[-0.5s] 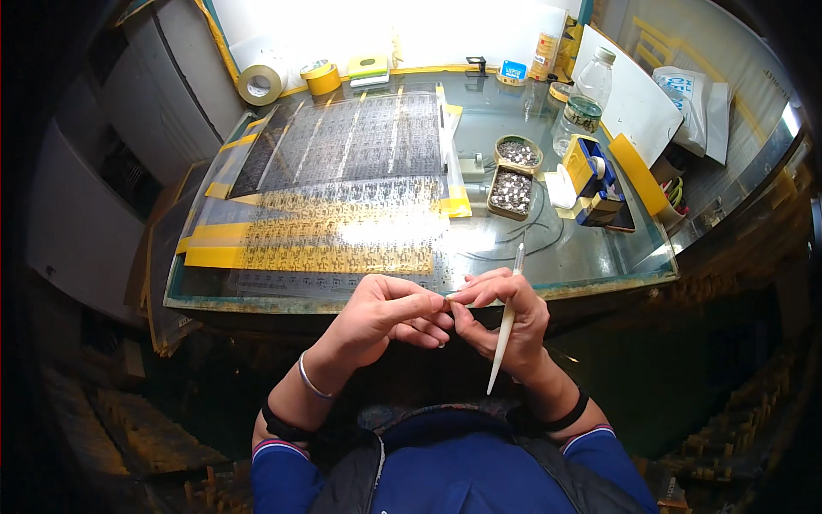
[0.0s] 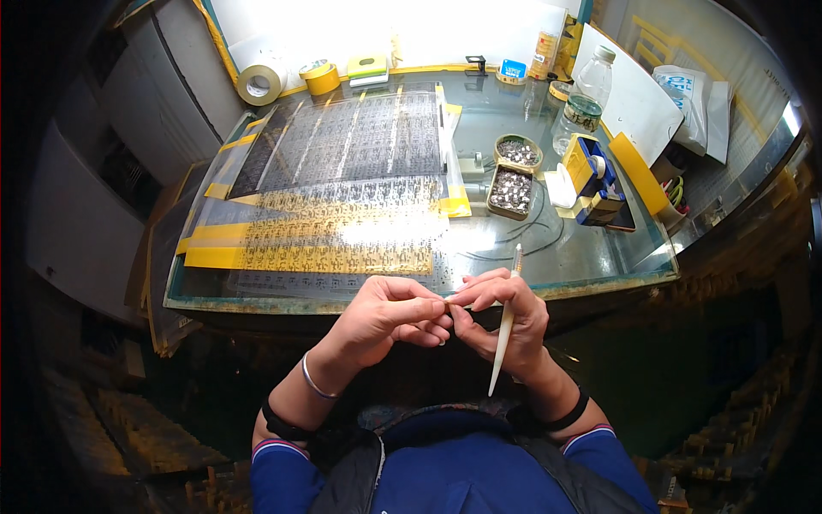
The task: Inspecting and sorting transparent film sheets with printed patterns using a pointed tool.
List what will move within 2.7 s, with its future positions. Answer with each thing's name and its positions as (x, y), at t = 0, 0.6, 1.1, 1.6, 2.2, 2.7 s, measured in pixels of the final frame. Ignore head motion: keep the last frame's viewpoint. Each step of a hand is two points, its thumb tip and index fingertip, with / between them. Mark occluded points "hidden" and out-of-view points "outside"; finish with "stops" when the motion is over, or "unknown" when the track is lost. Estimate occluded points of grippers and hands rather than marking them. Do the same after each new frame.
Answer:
white-handled craft knife: (506, 320) (550, 308) (668, 335) (661, 333) (554, 262) (551, 264)
tiny silver metal piece: (447, 301) (447, 305) hidden hidden hidden (511, 173)
left hand: (435, 301)/(445, 306) (433, 302)/(448, 309) (406, 300)/(417, 302) (386, 277)/(389, 292) (483, 183)/(466, 199) (501, 175)/(507, 168)
right hand: (452, 309)/(474, 302) (508, 281)/(531, 276) (664, 304)/(670, 314) (663, 302)/(666, 305) (517, 242)/(519, 237) (519, 243)/(521, 240)

